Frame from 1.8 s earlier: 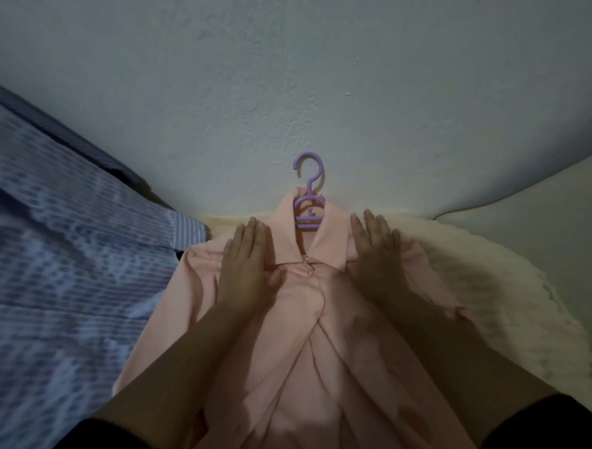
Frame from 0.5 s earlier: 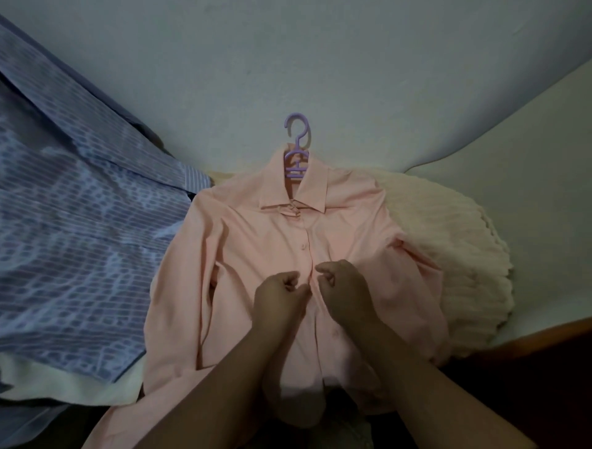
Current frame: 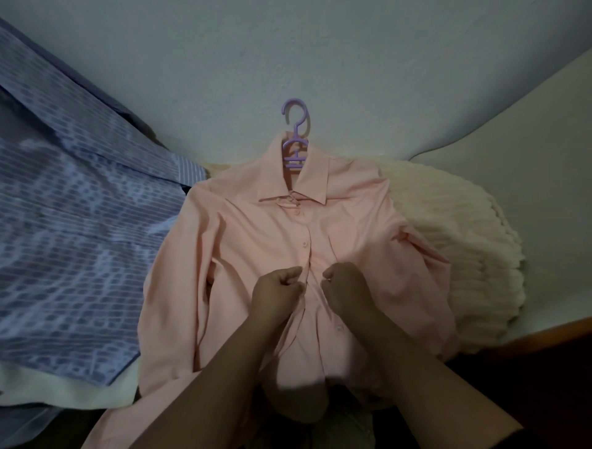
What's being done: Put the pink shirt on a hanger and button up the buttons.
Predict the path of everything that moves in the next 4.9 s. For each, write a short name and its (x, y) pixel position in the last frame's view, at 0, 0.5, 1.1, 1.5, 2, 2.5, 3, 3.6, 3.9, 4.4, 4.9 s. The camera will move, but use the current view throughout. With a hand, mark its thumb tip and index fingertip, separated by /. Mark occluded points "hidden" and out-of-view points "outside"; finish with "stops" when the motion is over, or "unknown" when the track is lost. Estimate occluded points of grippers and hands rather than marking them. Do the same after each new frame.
pink button-up shirt: (301, 274) (301, 274) (300, 273) (299, 273) (299, 273) (301, 273) (299, 267) (300, 258) (301, 264) (304, 270) (304, 270)
left hand: (300, 282)/(299, 266) (298, 275)/(296, 261) (294, 269)/(300, 259) (306, 281)/(297, 261) (305, 280)/(297, 269) (279, 274)/(268, 246) (277, 269)/(263, 231) (277, 210)/(264, 186) (296, 221)/(291, 205) (297, 249)/(288, 227) (303, 253)/(293, 232)
right hand: (329, 275)/(325, 272) (317, 273)/(311, 277) (322, 269)/(305, 258) (320, 273)/(306, 265) (314, 273)/(307, 266) (316, 267)/(323, 241) (329, 246)/(330, 234) (324, 181)/(328, 182) (335, 228)/(329, 212) (325, 245)/(324, 227) (321, 248)/(330, 223)

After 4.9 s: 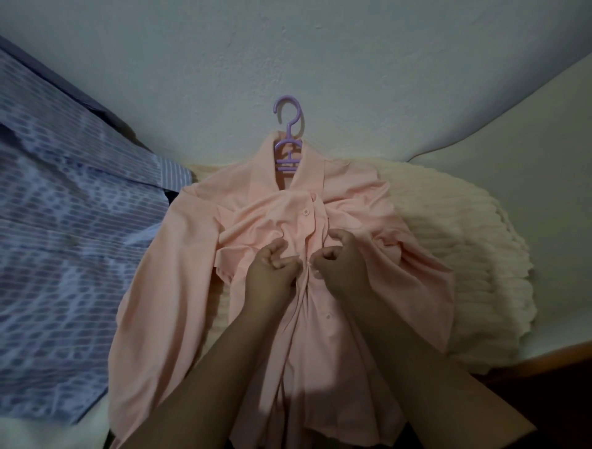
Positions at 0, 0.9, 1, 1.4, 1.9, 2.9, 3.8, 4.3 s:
pink button-up shirt: (299, 282) (299, 283) (299, 283) (298, 283) (299, 285) (299, 287) (300, 295) (300, 295)
left hand: (297, 264)/(287, 240) (292, 257)/(296, 252) (296, 260)/(296, 251) (305, 265)/(293, 251) (307, 272)/(294, 252) (306, 317)/(291, 289) (302, 329)/(289, 300) (303, 340)/(291, 311)
right hand: (317, 258)/(326, 231) (314, 261)/(317, 243) (316, 259)/(319, 244) (317, 258)/(317, 240) (313, 259)/(308, 229) (326, 314)/(320, 302) (319, 328)/(310, 325) (329, 334)/(320, 323)

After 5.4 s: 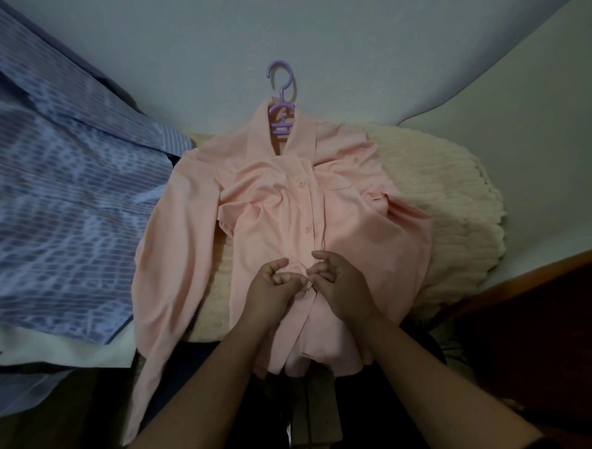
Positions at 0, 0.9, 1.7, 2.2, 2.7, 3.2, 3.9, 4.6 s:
pink button-up shirt: (296, 245) (292, 250) (288, 211) (288, 221) stops
left hand: (304, 280)/(288, 261) (286, 219)/(281, 209) (259, 111)/(263, 121) (256, 95)/(257, 110) (251, 105)/(256, 111) (256, 122)/(262, 106) (249, 133)/(263, 122) (242, 120)/(242, 121)
right hand: (312, 277)/(310, 256) (313, 235)/(308, 223) (280, 140)/(286, 80) (291, 123)/(311, 83) (306, 124)/(311, 106) (302, 134)/(300, 114) (316, 125)/(302, 112) (321, 118)/(319, 122)

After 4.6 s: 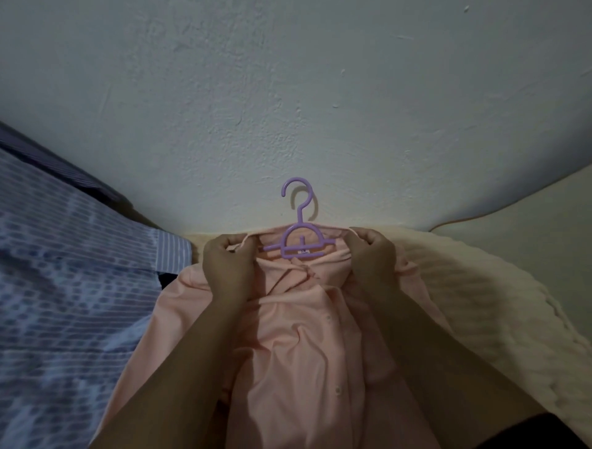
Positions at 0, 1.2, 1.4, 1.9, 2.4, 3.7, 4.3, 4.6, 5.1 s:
pink button-up shirt: (302, 368) (314, 376) (329, 392) hidden hidden hidden hidden hidden hidden
purple plastic hanger: (302, 235) (317, 218) (342, 137) hidden hidden hidden hidden hidden hidden
left hand: (252, 235)/(252, 239) (278, 230)/(258, 179) (272, 171)/(241, 89) unknown
right hand: (347, 232)/(344, 234) (313, 243)/(348, 160) (336, 173)/(412, 49) unknown

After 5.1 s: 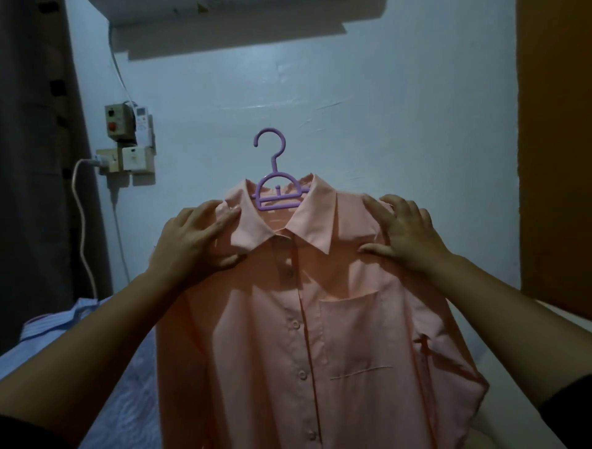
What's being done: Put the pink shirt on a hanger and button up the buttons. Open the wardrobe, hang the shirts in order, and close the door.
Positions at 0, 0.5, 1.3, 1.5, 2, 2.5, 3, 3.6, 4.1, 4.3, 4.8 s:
pink button-up shirt: (305, 341) (218, 361) (105, 400) (106, 401) (111, 398) (113, 398) (112, 384) (112, 384) hidden hidden hidden
purple plastic hanger: (278, 187) (205, 224) (45, 310) (46, 314) (54, 309) (54, 309) (54, 309) hidden hidden hidden hidden
left hand: (240, 255)/(233, 216) (175, 287)/(167, 248) (49, 345)/(17, 335) (49, 341)/(16, 343) (80, 335)/(41, 317) (109, 324)/(104, 318) (259, 327)/(252, 308) (410, 290)/(409, 268) outside outside outside
right hand: (359, 243)/(366, 195) (243, 271)/(247, 235) (102, 328)/(116, 304) (103, 324)/(118, 302) (118, 326)/(128, 302) (135, 328)/(145, 310) (263, 319)/(272, 302) (412, 294)/(426, 282) outside outside outside

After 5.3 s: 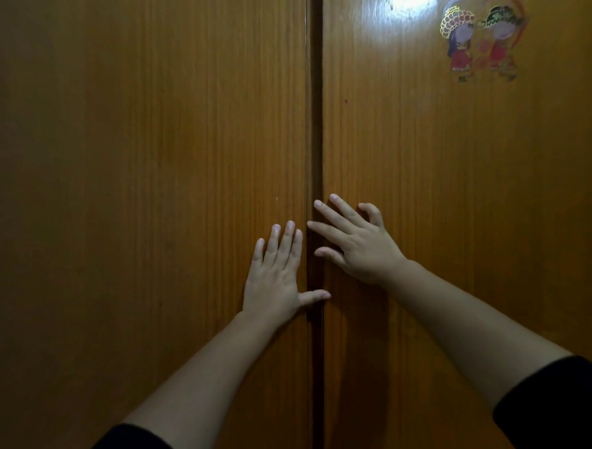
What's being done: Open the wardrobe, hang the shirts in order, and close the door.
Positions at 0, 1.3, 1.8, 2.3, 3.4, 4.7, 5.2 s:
wooden wardrobe door with cartoon sticker: (462, 227) (454, 224) (458, 220) (454, 220) (489, 235) outside outside
left hand: (329, 287)/(294, 227) (327, 290)/(285, 231) (328, 291)/(285, 230) (327, 291)/(285, 233) (345, 317)/(318, 240) unknown
right hand: (317, 245)/(313, 219) (307, 246)/(297, 215) (305, 244)/(305, 215) (303, 242)/(294, 215) (324, 254)/(323, 217) unknown

